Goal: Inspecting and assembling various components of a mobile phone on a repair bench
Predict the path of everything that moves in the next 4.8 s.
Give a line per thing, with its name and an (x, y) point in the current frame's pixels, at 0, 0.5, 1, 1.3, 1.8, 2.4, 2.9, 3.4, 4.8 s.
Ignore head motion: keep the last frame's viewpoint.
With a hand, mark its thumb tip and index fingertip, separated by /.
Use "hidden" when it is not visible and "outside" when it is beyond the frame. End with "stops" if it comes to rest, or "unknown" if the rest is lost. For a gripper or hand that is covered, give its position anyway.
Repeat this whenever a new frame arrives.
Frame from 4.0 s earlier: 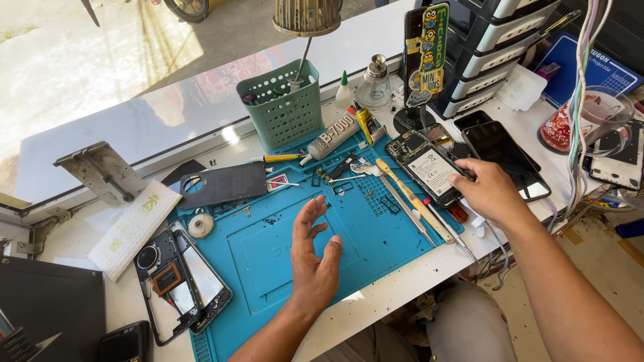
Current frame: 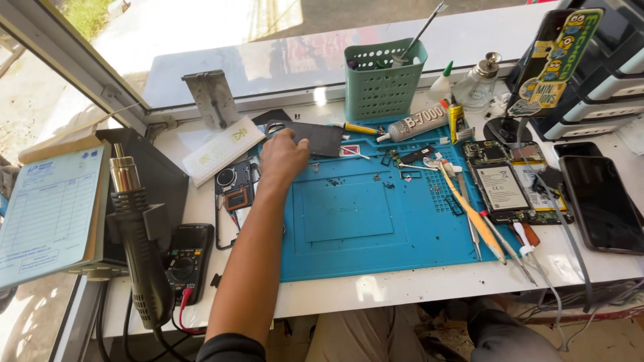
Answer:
black phone back cover: (308, 138) (314, 131) (390, 147) (395, 166) (398, 203) (395, 189) (398, 191) (400, 193) (398, 242)
left hand: (304, 140)/(295, 136) (308, 127)/(308, 131) (378, 175)/(370, 164) (414, 204)/(397, 188) (433, 222)/(437, 221) (427, 214)/(427, 207) (425, 217)/(423, 208) (430, 222)/(431, 221) (444, 243)/(426, 248)

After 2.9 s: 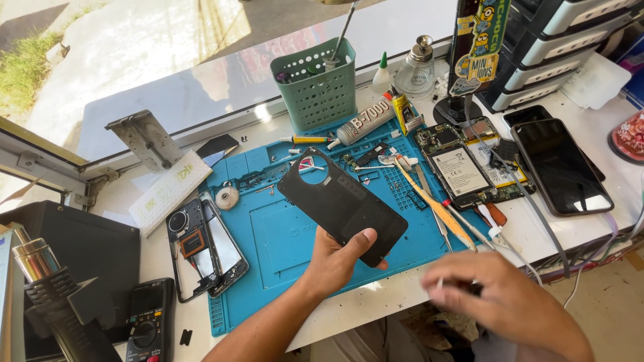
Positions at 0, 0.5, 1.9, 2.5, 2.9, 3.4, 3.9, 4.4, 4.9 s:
black phone back cover: (343, 206) (345, 209) (355, 260) (336, 242) (329, 234) (331, 227) (339, 216) (345, 253) (345, 256)
left hand: (373, 230)/(374, 217) (379, 235)/(384, 231) (397, 255)/(382, 262) (384, 249)/(383, 246) (376, 244)/(382, 244) (376, 243)/(381, 249) (378, 238)/(381, 248) (395, 263)/(393, 254) (396, 264)/(391, 258)
right hand: (431, 297)/(420, 295) (407, 244)/(401, 249) (396, 250)/(407, 264) (411, 247)/(414, 265) (414, 337)/(398, 328) (408, 236)/(398, 238) (409, 236)/(404, 244) (411, 239)/(408, 248) (419, 247)/(423, 255)

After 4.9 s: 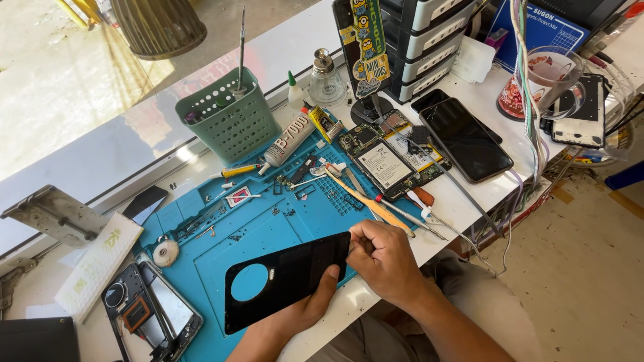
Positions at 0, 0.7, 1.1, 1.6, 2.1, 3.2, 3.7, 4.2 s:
black phone back cover: (288, 279) (304, 247) (303, 215) (303, 212) (304, 212) (303, 238) (348, 233) (363, 198)
left hand: (336, 271)/(334, 265) (337, 279)/(333, 272) (318, 253)/(314, 274) (309, 248)/(318, 260) (317, 248)/(322, 267) (287, 238)/(295, 228) (284, 234)/(301, 230) (288, 235)/(299, 215)
right hand: (356, 248)/(361, 254) (347, 240)/(358, 250) (347, 239)/(350, 248) (357, 238)/(347, 239) (353, 241)/(349, 245) (354, 257)/(367, 272) (400, 213)/(403, 226) (402, 204)/(398, 200)

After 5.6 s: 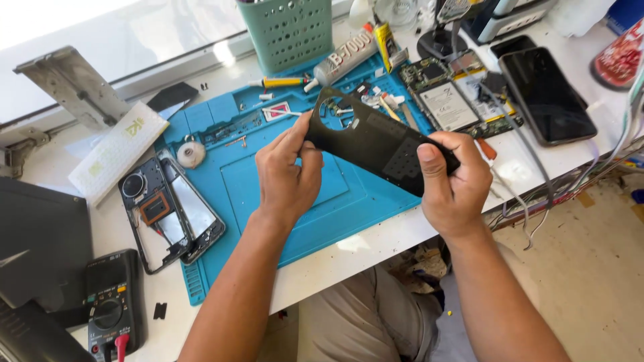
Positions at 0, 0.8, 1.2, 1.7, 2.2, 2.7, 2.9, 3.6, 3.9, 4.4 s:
black phone back cover: (377, 144) (370, 149) (401, 134) (389, 143) (393, 149) (387, 149) (383, 145) (383, 139) (386, 143) (395, 153)
left hand: (304, 141)/(315, 109) (299, 147)/(307, 128) (298, 137)/(302, 119) (318, 139)/(320, 134) (318, 146)/(320, 152) (306, 145)/(311, 158) (309, 136)/(317, 146) (297, 127)/(309, 134) (313, 136)/(319, 135) (310, 145)/(314, 157)
right hand: (430, 141)/(428, 140) (413, 146)/(413, 145) (449, 135)/(453, 129) (431, 141)/(435, 136) (431, 145)/(437, 138) (425, 146)/(432, 138) (424, 147)/(434, 137) (427, 145)/(435, 138) (425, 147)/(434, 138) (426, 151)/(438, 139)

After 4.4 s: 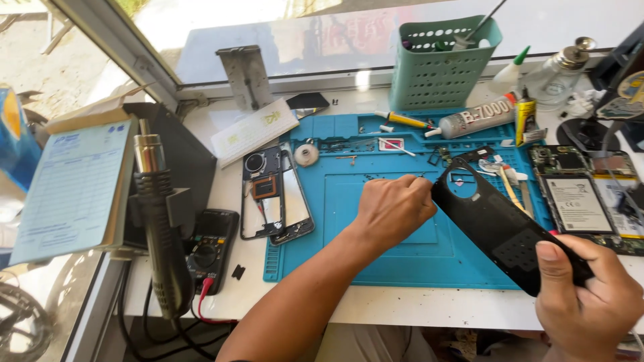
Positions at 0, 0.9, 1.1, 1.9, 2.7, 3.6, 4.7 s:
black phone back cover: (503, 227) (509, 234) (513, 239) (352, 138) stops
phone midframe with camera ring and copper coil: (263, 192) (263, 192) (263, 192) (259, 187) (469, 177) (460, 211) (441, 199)
left hand: (421, 188)/(420, 199) (436, 190)/(438, 185) (440, 194)/(441, 187) (281, 212)/(268, 217) (502, 242)/(482, 242) (427, 153)/(506, 165) (409, 149)/(471, 152)
right hand: (545, 240)/(562, 233) (555, 242)/(562, 240) (559, 244)/(568, 243) (406, 152)/(421, 131) (491, 215)/(502, 203) (499, 241)/(497, 225) (479, 242)/(476, 246)

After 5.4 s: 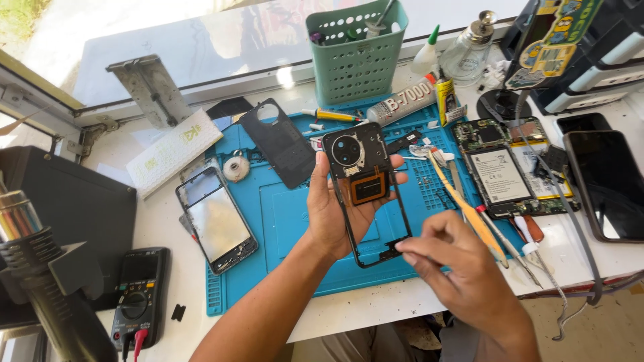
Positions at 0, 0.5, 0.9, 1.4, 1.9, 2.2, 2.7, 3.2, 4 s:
phone midframe with camera ring and copper coil: (367, 194) (372, 209) (377, 214) (397, 204) (388, 193) (387, 192) (389, 190) (385, 190) (398, 201)
left hand: (320, 154)/(382, 146) (338, 158)/(390, 167) (354, 156)/(401, 173) (378, 176)/(419, 190) (367, 171)/(407, 180) (366, 172)/(408, 179) (364, 172)/(409, 176) (361, 171)/(414, 182) (369, 175)/(429, 186)
right hand: (407, 258)/(395, 239) (391, 264)/(394, 253) (389, 273)/(381, 262) (394, 267)/(383, 238) (383, 254)/(368, 228) (383, 254)/(370, 221) (386, 251)/(370, 225) (394, 252)/(380, 225) (431, 262)/(429, 250)

